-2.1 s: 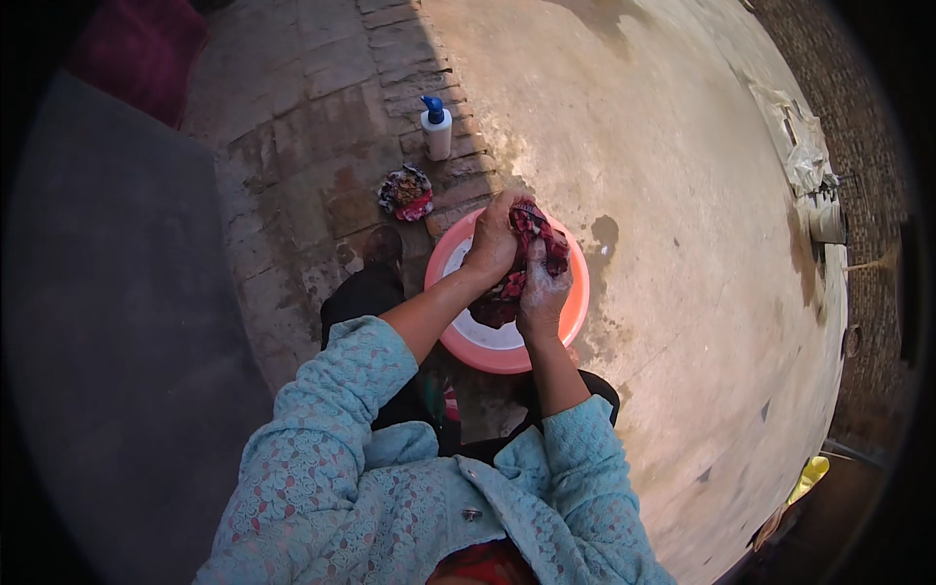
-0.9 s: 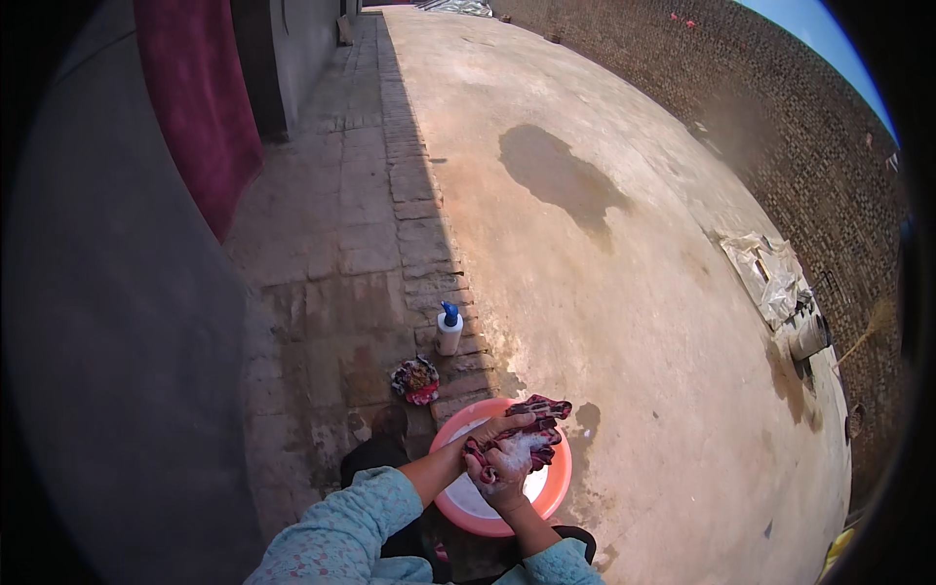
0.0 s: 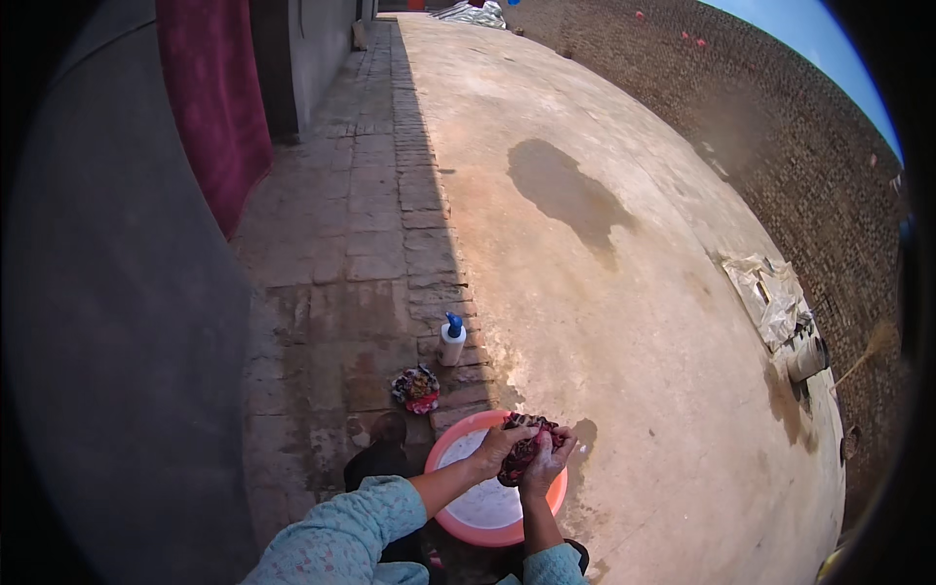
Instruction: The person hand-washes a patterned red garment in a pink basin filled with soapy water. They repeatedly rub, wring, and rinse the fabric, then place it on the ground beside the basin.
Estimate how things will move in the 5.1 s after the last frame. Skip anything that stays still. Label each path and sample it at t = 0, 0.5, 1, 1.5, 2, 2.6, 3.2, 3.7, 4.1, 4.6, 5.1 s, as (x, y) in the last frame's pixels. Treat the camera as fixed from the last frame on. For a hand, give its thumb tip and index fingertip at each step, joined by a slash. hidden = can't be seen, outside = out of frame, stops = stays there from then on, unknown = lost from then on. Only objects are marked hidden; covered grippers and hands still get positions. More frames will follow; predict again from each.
red floral patterned garment: (525, 446) (515, 445) (523, 445) (515, 442) (523, 453) (512, 440) (510, 438) (513, 440) (517, 441) (521, 433) (544, 419)
left hand: (533, 429)/(536, 427) (526, 432)/(530, 435) (531, 429)/(532, 432) (523, 419)/(523, 425) (533, 428)/(536, 431) (523, 420)/(525, 424) (519, 414)/(521, 419) (516, 421)/(524, 423) (509, 420)/(522, 420) (524, 403)/(531, 397) (518, 418)/(529, 391)
right hand: (541, 435)/(549, 435) (533, 432)/(541, 426) (545, 424)/(547, 422) (523, 431)/(528, 440) (545, 426)/(552, 428) (520, 436)/(527, 439) (500, 441)/(503, 450) (505, 437)/(512, 437) (489, 447)/(495, 444) (546, 431)/(558, 399) (581, 424)/(584, 408)

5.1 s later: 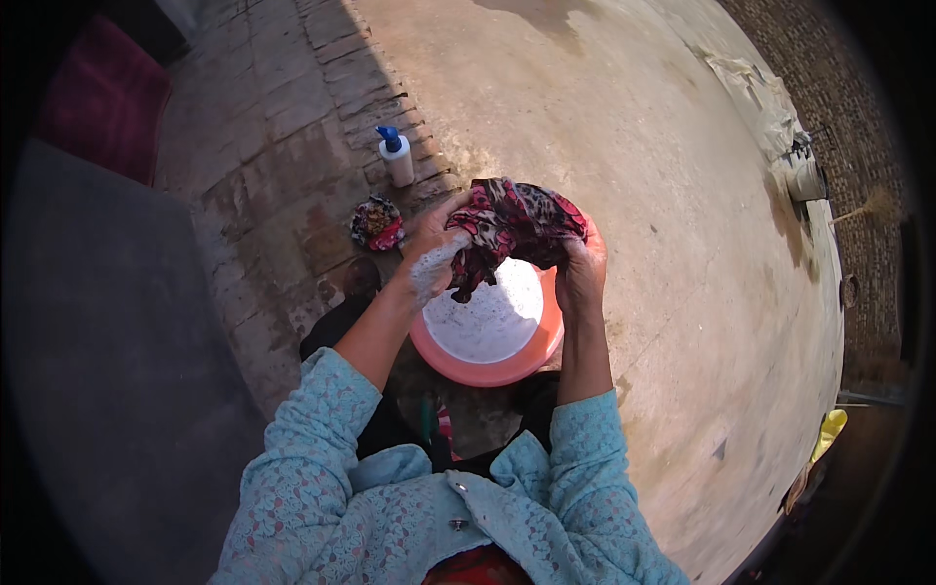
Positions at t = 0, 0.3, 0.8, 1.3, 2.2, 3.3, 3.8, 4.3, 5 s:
red floral patterned garment: (512, 227) (522, 230) (480, 239) (504, 236) (522, 240) (478, 254) (486, 271) (495, 274) (482, 257)
left hand: (474, 233)/(483, 194) (462, 213)/(471, 197) (431, 195)/(480, 192) (444, 201)/(471, 198) (479, 201)/(512, 205) (481, 225)/(482, 211) (488, 229)/(495, 214) (479, 222)/(481, 213) (468, 201)/(480, 200)
right hand: (564, 228)/(563, 205) (633, 228)/(615, 204) (499, 266)/(525, 209) (561, 237)/(550, 210) (567, 238)/(594, 217) (488, 265)/(491, 250) (488, 258)/(492, 240) (476, 261)/(483, 245) (518, 256)/(508, 208)

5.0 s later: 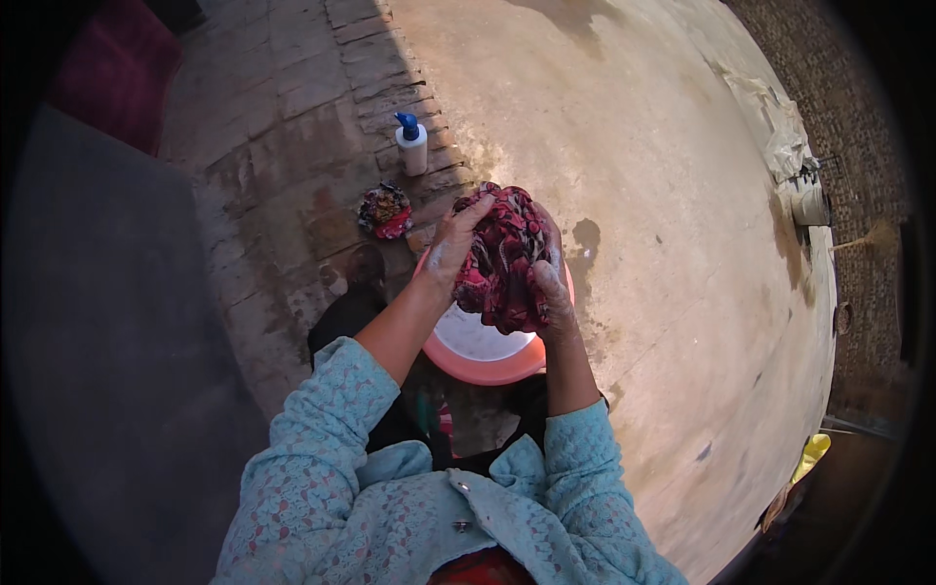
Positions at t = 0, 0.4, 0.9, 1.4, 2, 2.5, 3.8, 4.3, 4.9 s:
red floral patterned garment: (505, 257) (548, 236) (491, 265) (522, 256) (520, 268) (508, 276) (527, 308) (523, 298) (561, 287)
left hand: (496, 200)/(506, 199) (493, 200)/(488, 187) (518, 245)/(521, 224) (526, 238)/(534, 227) (514, 229)/(523, 230) (514, 230)/(523, 242) (520, 243)/(537, 251) (520, 233)/(538, 245) (528, 234)/(562, 252)
right hand: (543, 261)/(533, 210) (600, 238)/(599, 218) (505, 270)/(511, 242) (535, 245)/(551, 232) (541, 228)/(539, 232) (518, 240)/(526, 243) (544, 231)/(547, 229) (553, 229)/(551, 230) (606, 234)/(586, 228)

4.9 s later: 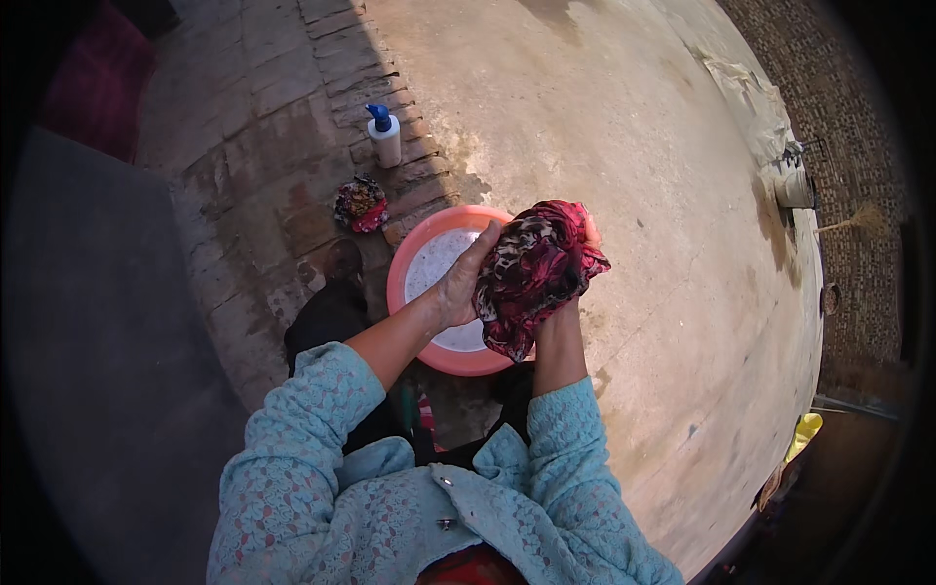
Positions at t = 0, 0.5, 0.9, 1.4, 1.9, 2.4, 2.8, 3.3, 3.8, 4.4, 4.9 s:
red floral patterned garment: (535, 272) (483, 235) (466, 247) (467, 261) (491, 232) (531, 219) (466, 251) (466, 253) (498, 247) (459, 238) (512, 247)
left hand: (498, 219)/(535, 236) (486, 229)/(498, 234) (469, 225)/(483, 228) (463, 226)/(489, 234) (450, 184)/(477, 181) (456, 190)/(462, 193) (465, 202)/(487, 210) (468, 208)/(486, 210) (466, 205)/(489, 190) (464, 195)/(485, 211) (495, 234)/(506, 219)
right hand: (580, 216)/(559, 210) (487, 235)/(507, 238) (439, 273)/(447, 265) (469, 241)/(480, 236) (556, 221)/(528, 187) (564, 233)/(569, 200) (441, 300)/(451, 274) (451, 268)/(470, 245) (549, 230)/(504, 212) (459, 275)/(468, 250) (520, 241)/(524, 218)

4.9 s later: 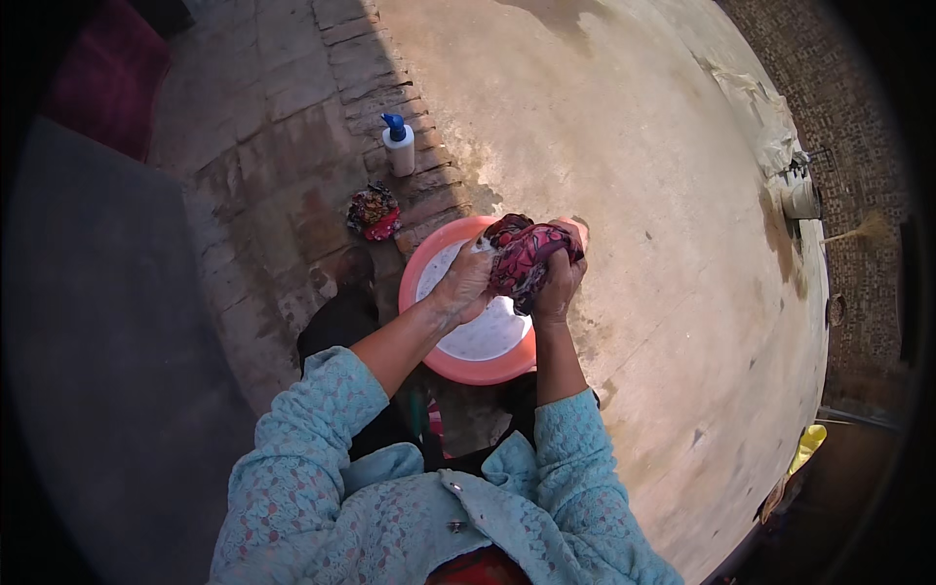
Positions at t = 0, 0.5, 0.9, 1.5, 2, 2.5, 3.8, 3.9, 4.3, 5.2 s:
red floral patterned garment: (524, 259) (516, 263) (493, 261) (507, 264) (501, 230) (526, 232) (477, 259) (483, 269) (508, 262) (518, 284)
left hand: (507, 246)/(517, 232) (507, 244)/(518, 239) (487, 223)/(505, 232) (503, 235)/(518, 230) (471, 199)/(479, 184) (474, 195)/(481, 181) (483, 213)/(495, 214) (487, 224)/(501, 228) (488, 203)/(506, 211) (515, 263)/(516, 257)
right hand: (531, 253)/(535, 231) (531, 229)/(541, 237) (484, 271)/(500, 260) (520, 241)/(538, 224) (566, 237)/(517, 214) (577, 242)/(573, 220) (463, 273)/(483, 259) (474, 259)/(495, 249) (543, 234)/(527, 210) (535, 246)/(544, 237)

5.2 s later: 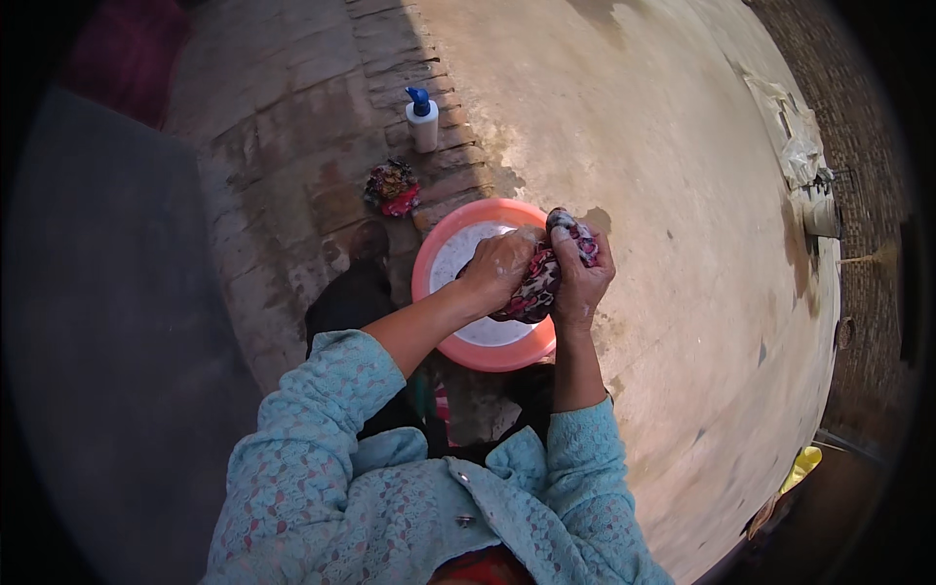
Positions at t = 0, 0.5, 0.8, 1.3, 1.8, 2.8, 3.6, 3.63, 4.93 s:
red floral patterned garment: (538, 272) (572, 265) (521, 247) (532, 259) (529, 267) (526, 264) (505, 263) (510, 264) (567, 220)
left hand: (536, 249)/(537, 243) (541, 204)/(580, 231) (516, 215)/(541, 221) (528, 218)/(544, 223) (542, 236)/(549, 239) (530, 227)/(537, 229) (510, 217)/(528, 221) (518, 216)/(534, 219) (504, 205)/(506, 196)
right hand: (559, 233)/(569, 224) (646, 233)/(627, 217) (503, 263)/(523, 254) (545, 230)/(555, 231) (557, 222)/(569, 222) (547, 223)/(557, 222) (535, 231)/(545, 230) (552, 221)/(558, 223) (643, 229)/(634, 202)

